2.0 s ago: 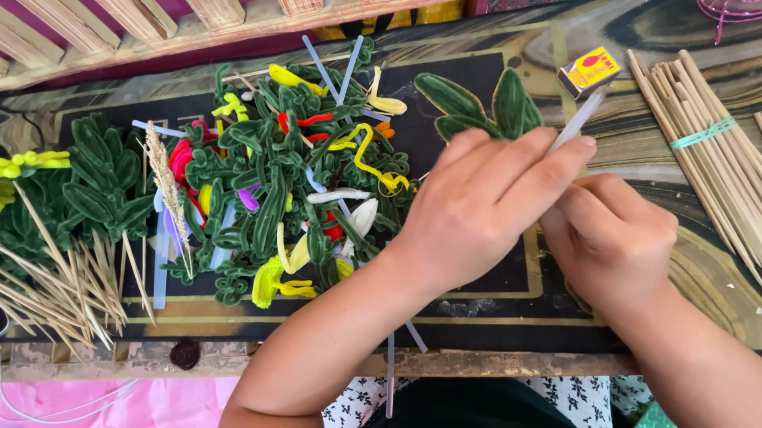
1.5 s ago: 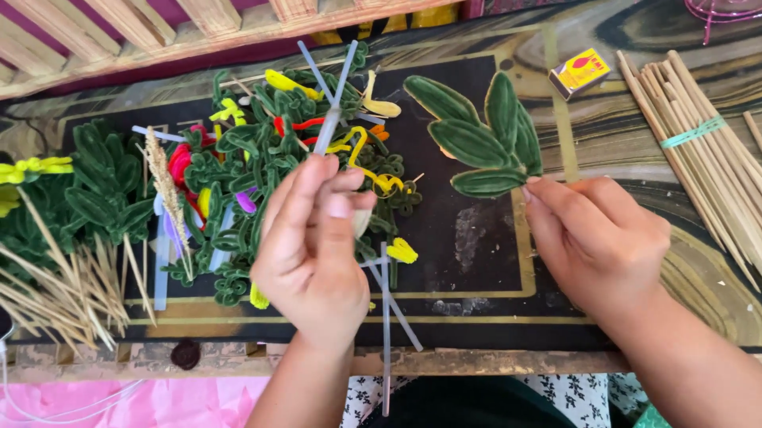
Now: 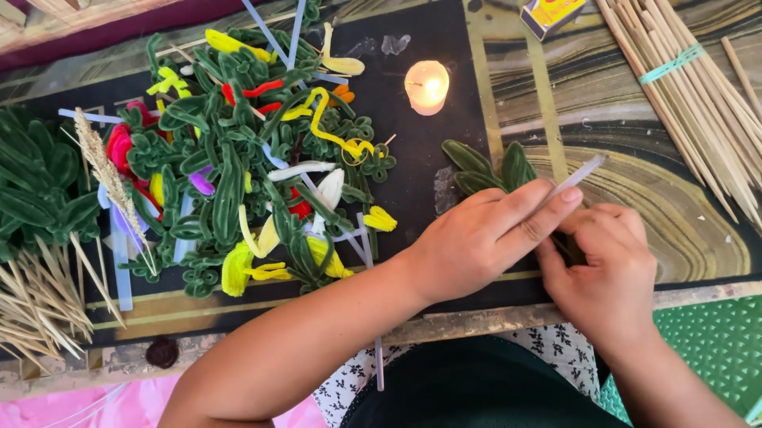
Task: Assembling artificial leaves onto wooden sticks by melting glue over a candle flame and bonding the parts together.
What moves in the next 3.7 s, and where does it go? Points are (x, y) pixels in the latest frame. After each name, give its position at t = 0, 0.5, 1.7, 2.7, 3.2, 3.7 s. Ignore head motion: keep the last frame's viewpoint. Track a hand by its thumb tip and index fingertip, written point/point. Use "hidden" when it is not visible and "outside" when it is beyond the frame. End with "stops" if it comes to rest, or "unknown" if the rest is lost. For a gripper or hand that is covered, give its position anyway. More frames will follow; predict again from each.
short translucent glue stick: (574, 178) (576, 177) hidden (417, 147) (215, 208) (158, 273)
green leafy sprig on a wooden stick: (494, 175) (489, 173) (519, 194) (535, 203) (442, 178) (150, 159)
left hand: (538, 235)/(572, 192) (544, 236)/(574, 189) (504, 217)/(461, 111) (495, 270)/(423, 179) (357, 296)/(226, 227) (281, 331)/(163, 297)
right hand: (548, 242)/(552, 226) (538, 237)/(535, 227) (546, 239)/(557, 225) (573, 254)/(590, 253) (475, 263)/(487, 236) (211, 241)/(231, 229)

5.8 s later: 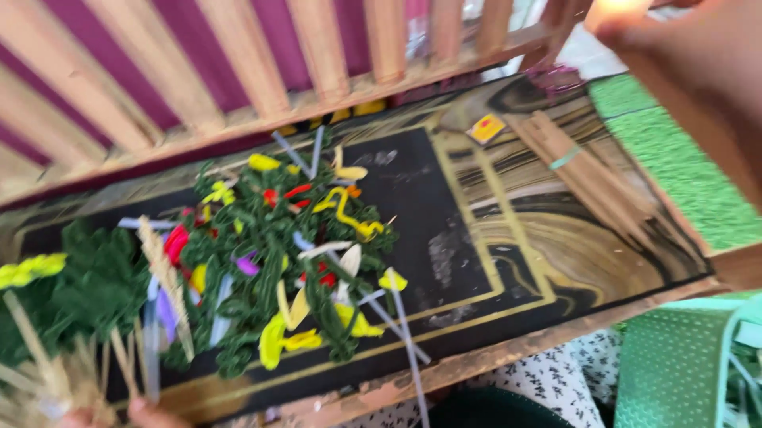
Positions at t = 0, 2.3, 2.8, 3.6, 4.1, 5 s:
short translucent glue stick: hidden hidden (71, 400) (258, 315) (291, 311) (357, 303)
pair of long translucent glue sticks: (402, 333) (402, 333) (402, 333) (394, 331) (461, 305) (467, 381)

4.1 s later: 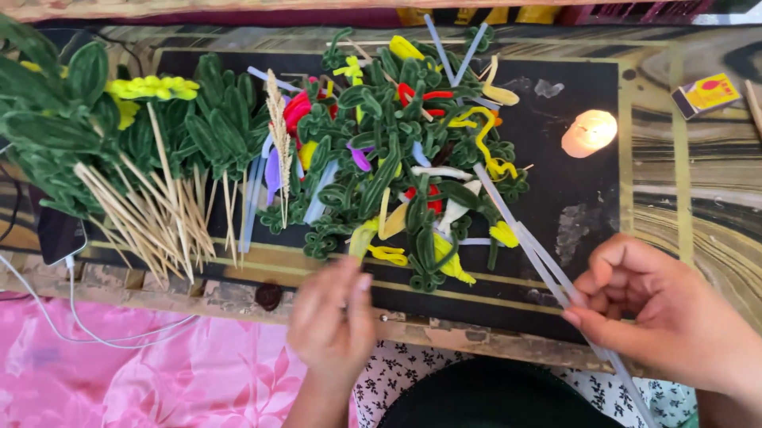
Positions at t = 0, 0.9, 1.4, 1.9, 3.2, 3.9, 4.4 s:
short translucent glue stick: (408, 228) (489, 251) (3, 183) hidden (597, 182) (384, 156) (312, 163)
pair of long translucent glue sticks: (560, 289) (537, 369) (188, 180) (118, 88) (258, 161) stops
left hand: (361, 278)/(354, 258) (480, 278)/(482, 263) (25, 214)/outside outside/(5, 128) (566, 198)/(581, 171) (364, 177)/(393, 176) (284, 179)/(308, 163)
right hand: (579, 326)/(596, 297) (503, 339)/(524, 324) (575, 312)/(560, 313) (585, 340)/(567, 337) unknown

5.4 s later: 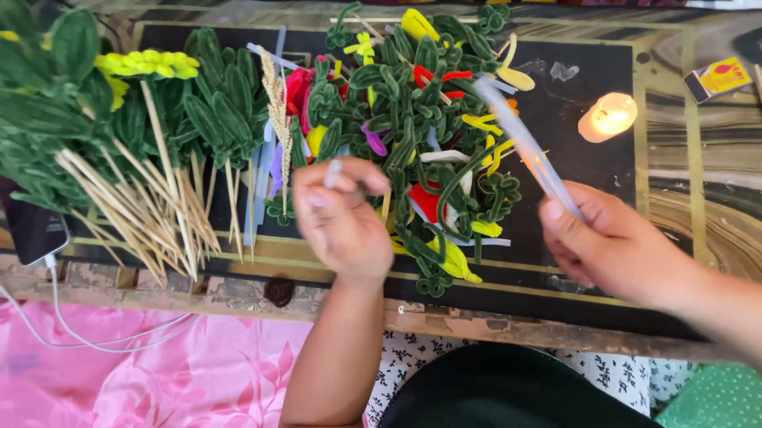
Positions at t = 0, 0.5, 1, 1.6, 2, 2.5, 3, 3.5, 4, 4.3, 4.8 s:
short translucent glue stick: (332, 174) (422, 211) (241, 74) (654, 147) (614, 103) (563, 101) (571, 93) (579, 104) (582, 105) stops
pair of bluish translucent glue sticks: (530, 155) (457, 225) (260, 92) (276, 152) stops
pointed wooden stick: hidden hidden hidden hidden hidden (657, 274) (697, 191) (662, 221) (649, 231) (647, 235) (644, 237)
left hand: (313, 191)/(345, 182) (472, 240)/(443, 247) (261, 115)/(231, 112) (621, 154)/(586, 163) (608, 116)/(603, 98) (565, 108)/(558, 99) (570, 100)/(567, 90) (587, 109)/(581, 101) (588, 111)/(583, 102) stops
right hand: (547, 212)/(556, 239) (470, 295)/(465, 324) (732, 245)/(732, 243) outside unknown

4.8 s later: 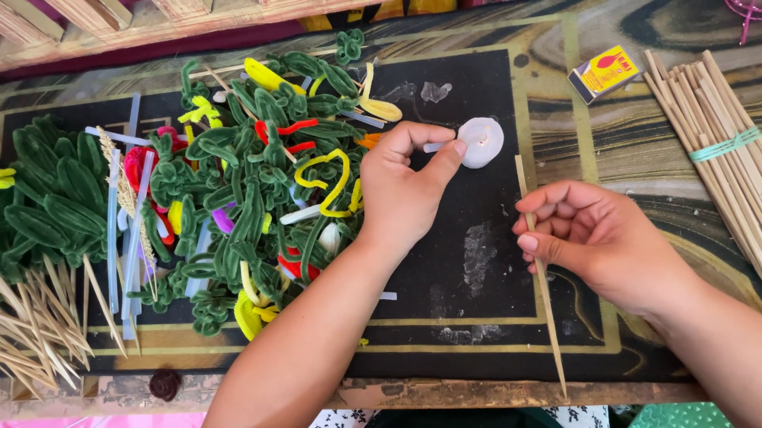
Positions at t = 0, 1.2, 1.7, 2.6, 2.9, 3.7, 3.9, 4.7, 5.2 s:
short translucent glue stick: (448, 146) (447, 148) (445, 148) (497, 187) (500, 199) (492, 181) (500, 177) (378, 73) (248, 110)
pointed wooden stick: (541, 275) (540, 279) (540, 281) (547, 273) (547, 272) (555, 266) (554, 260) (559, 266) (556, 280)
left hand: (456, 149)/(450, 143) (455, 152)/(449, 146) (455, 153)/(447, 146) (491, 203)/(491, 212) (498, 219)/(496, 225) (497, 190)/(493, 175) (495, 185)/(495, 175) (422, 201)/(425, 197) (273, 165)/(258, 143)
right hand: (529, 245)/(522, 214) (527, 247)/(519, 217) (527, 249)/(524, 212) (532, 246)/(522, 196) (533, 248)/(521, 197) (542, 241)/(528, 193) (541, 243)/(531, 202) (529, 242)/(507, 200) (532, 254)/(511, 221)

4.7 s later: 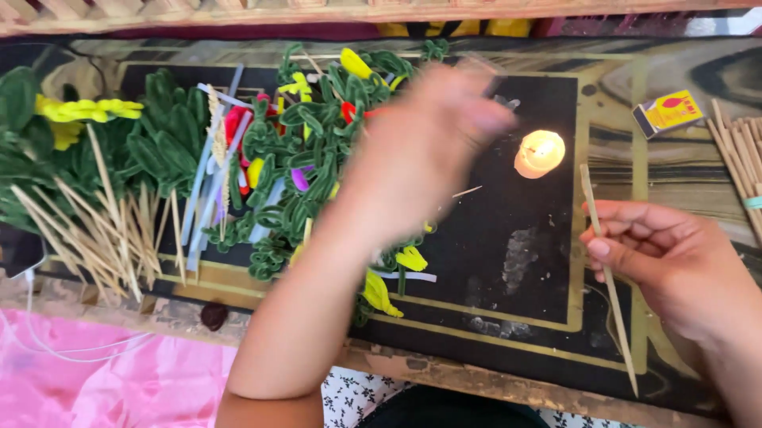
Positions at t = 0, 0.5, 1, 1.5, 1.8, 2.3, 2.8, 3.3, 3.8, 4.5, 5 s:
short translucent glue stick: (476, 67) (349, 84) (524, 187) (526, 196) (524, 187) (545, 197) (531, 188) (546, 189) (531, 170) (488, 116) (521, 152)
pointed wooden stick: (610, 281) (605, 293) (623, 270) (612, 276) (611, 274) (645, 271) (645, 269) hidden hidden hidden (652, 272)
single green pipe-cleaner leaf: hidden hidden (537, 233) (537, 228) (535, 228) (548, 233) (550, 230) (547, 237) (537, 230) (607, 174) (641, 124)
left hand: (490, 191)/(494, 187) (356, 137)/(351, 114) (508, 232)/(521, 191) (519, 230)/(523, 199) (523, 227)/(520, 200) (546, 231)/(544, 202) (551, 229)/(542, 194) (549, 228)/(541, 206) (546, 240)/(528, 201) (499, 134)/(493, 156) (500, 169)/(526, 123)
right hand: (583, 253)/(566, 210) (584, 264)/(567, 229) (588, 265)/(571, 244) (581, 272)/(562, 253) (580, 270)/(561, 250) (577, 270)/(587, 252) (577, 259)/(593, 252) (575, 256)/(597, 264) (577, 263)/(592, 275) (637, 226)/(637, 224) (659, 217)/(640, 185)

